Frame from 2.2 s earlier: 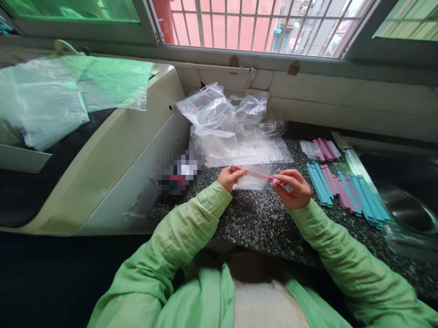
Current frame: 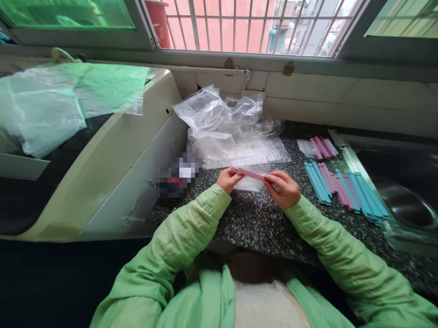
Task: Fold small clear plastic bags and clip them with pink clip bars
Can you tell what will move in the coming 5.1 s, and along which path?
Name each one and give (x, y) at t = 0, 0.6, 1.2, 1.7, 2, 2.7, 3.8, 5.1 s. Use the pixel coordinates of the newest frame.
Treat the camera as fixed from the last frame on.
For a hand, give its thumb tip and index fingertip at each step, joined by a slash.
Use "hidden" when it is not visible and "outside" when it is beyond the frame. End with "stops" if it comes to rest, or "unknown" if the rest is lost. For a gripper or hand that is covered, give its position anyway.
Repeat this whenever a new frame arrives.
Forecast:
pink clip bar: (253, 175) (251, 175) (254, 175) (255, 181) (254, 183) (254, 182) (255, 181) (265, 172)
folded clear plastic bag strip: (249, 182) (249, 182) (248, 183) (251, 183) (251, 185) (251, 185) (251, 185) (260, 182)
left hand: (247, 173)/(243, 172) (245, 174)/(244, 174) (244, 168)/(241, 174) (250, 175)/(246, 177) (255, 180)/(250, 180) (255, 179)/(249, 180) (255, 178)/(248, 182) (258, 184)/(252, 188)
right hand: (266, 182)/(262, 177) (266, 181)/(262, 177) (266, 182)/(261, 178) (261, 185)/(261, 176) (258, 188)/(257, 187) (259, 187)/(259, 188) (260, 186)/(259, 187) (271, 180)/(270, 179)

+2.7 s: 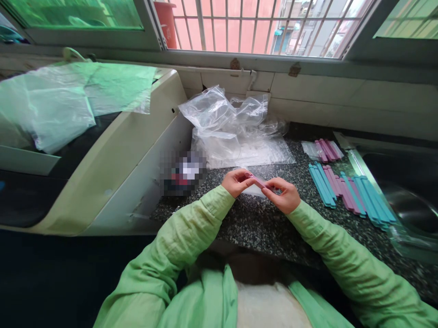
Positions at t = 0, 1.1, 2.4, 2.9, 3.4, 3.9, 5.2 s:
pink clip bar: (258, 182) (259, 182) (269, 173) (279, 169) (282, 167) (291, 162) (310, 156)
folded clear plastic bag strip: (255, 186) (255, 186) (264, 183) (272, 181) (272, 180) (275, 178) (280, 177)
left hand: (259, 179)/(253, 181) (259, 178)/(252, 182) (262, 185)/(256, 189) stops
right hand: (263, 188)/(262, 189) (264, 187)/(263, 188) (275, 181)/(275, 180) (284, 176)/(283, 175) (286, 175)/(284, 173) (294, 170)/(293, 169) (309, 162)/(310, 160)

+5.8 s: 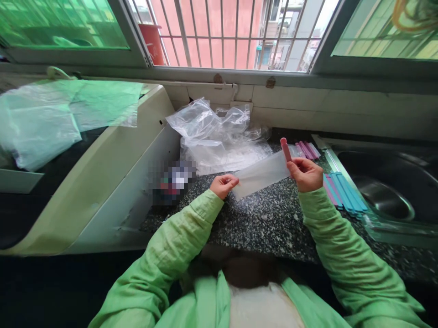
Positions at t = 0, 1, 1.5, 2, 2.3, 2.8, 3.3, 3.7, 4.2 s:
pink clip bar: (287, 155) (335, 134) (319, 147) (321, 152) stops
folded clear plastic bag strip: (261, 174) (306, 137) (300, 150) stops
crinkled clear plastic bag: hidden hidden hidden hidden hidden hidden (212, 153) (218, 150) (235, 150)
left hand: (241, 179)/(239, 184) (283, 137)/(283, 139) (284, 146)/(284, 147) (283, 148)/(282, 149) (277, 150)/(276, 151) (250, 168)/(249, 167) (234, 168)/(234, 166) (234, 168)/(233, 164) (237, 169)/(238, 165)
right hand: (286, 161)/(287, 161) (327, 137)/(330, 135) (315, 150)/(320, 150) (320, 150)/(325, 152) (314, 140)/(316, 142) (251, 144)/(250, 144) (226, 139)/(225, 140) (240, 139)/(240, 141) (262, 149)/(260, 150)

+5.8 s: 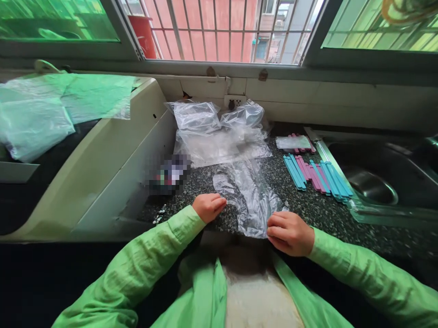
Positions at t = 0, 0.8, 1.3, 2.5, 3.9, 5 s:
crinkled clear plastic bag: (250, 198) (254, 199) (255, 197) (260, 158) (250, 209) (253, 199)
left hand: (225, 202)/(224, 204) (232, 175)/(235, 173) (221, 182)/(222, 184) (234, 138)/(233, 139) (223, 247)/(221, 251) (231, 162)/(226, 164)
right hand: (270, 234)/(270, 236) (253, 173)/(261, 175) (262, 178)/(273, 178) (269, 123)/(275, 122) (289, 244)/(287, 245) (266, 155)/(265, 156)

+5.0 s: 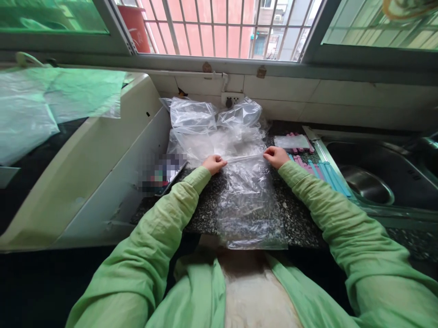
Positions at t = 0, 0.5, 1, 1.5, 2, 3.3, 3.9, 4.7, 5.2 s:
crinkled clear plastic bag: (250, 200) (250, 197) (250, 195) (251, 193) (250, 194) (245, 203) (245, 194) (243, 180) (243, 184)
left hand: (228, 163)/(223, 164) (233, 168)/(226, 169) (237, 173)/(233, 169) (229, 177)/(225, 179) (222, 181)/(222, 173) (226, 242)/(230, 243) (230, 191)/(224, 194) (231, 159)/(227, 160) (213, 185)/(208, 184)
right hand: (263, 155)/(262, 156) (264, 150)/(263, 152) (265, 149)/(264, 151) (265, 147)/(266, 151) (268, 149)/(267, 151) (284, 209)/(275, 205) (275, 216)/(270, 204) (271, 200)/(273, 204) (271, 200)/(273, 204)

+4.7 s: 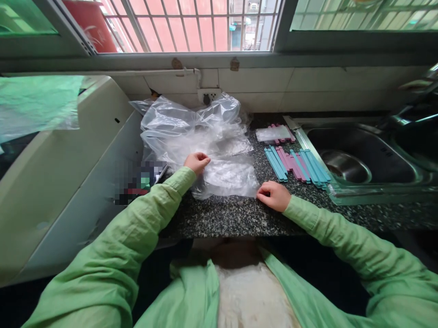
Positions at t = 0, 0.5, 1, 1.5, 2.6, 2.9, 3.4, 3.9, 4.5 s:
crinkled clear plastic bag: (227, 178) (227, 182) (228, 183) (229, 187) (227, 194) (227, 194) (229, 198) stops
left hand: (213, 158)/(209, 160) (196, 187)/(192, 187) (204, 197)/(204, 197) (205, 202)/(202, 203) (201, 206)/(195, 211) (202, 199)/(201, 191) (216, 226)/(217, 220) (246, 246)/(251, 229) (211, 191)/(212, 184)
right hand: (257, 194)/(259, 198) (257, 194)/(259, 198) (259, 195)/(261, 198) (266, 202)/(268, 206) (248, 173)/(249, 171) (248, 175)/(249, 173) stops

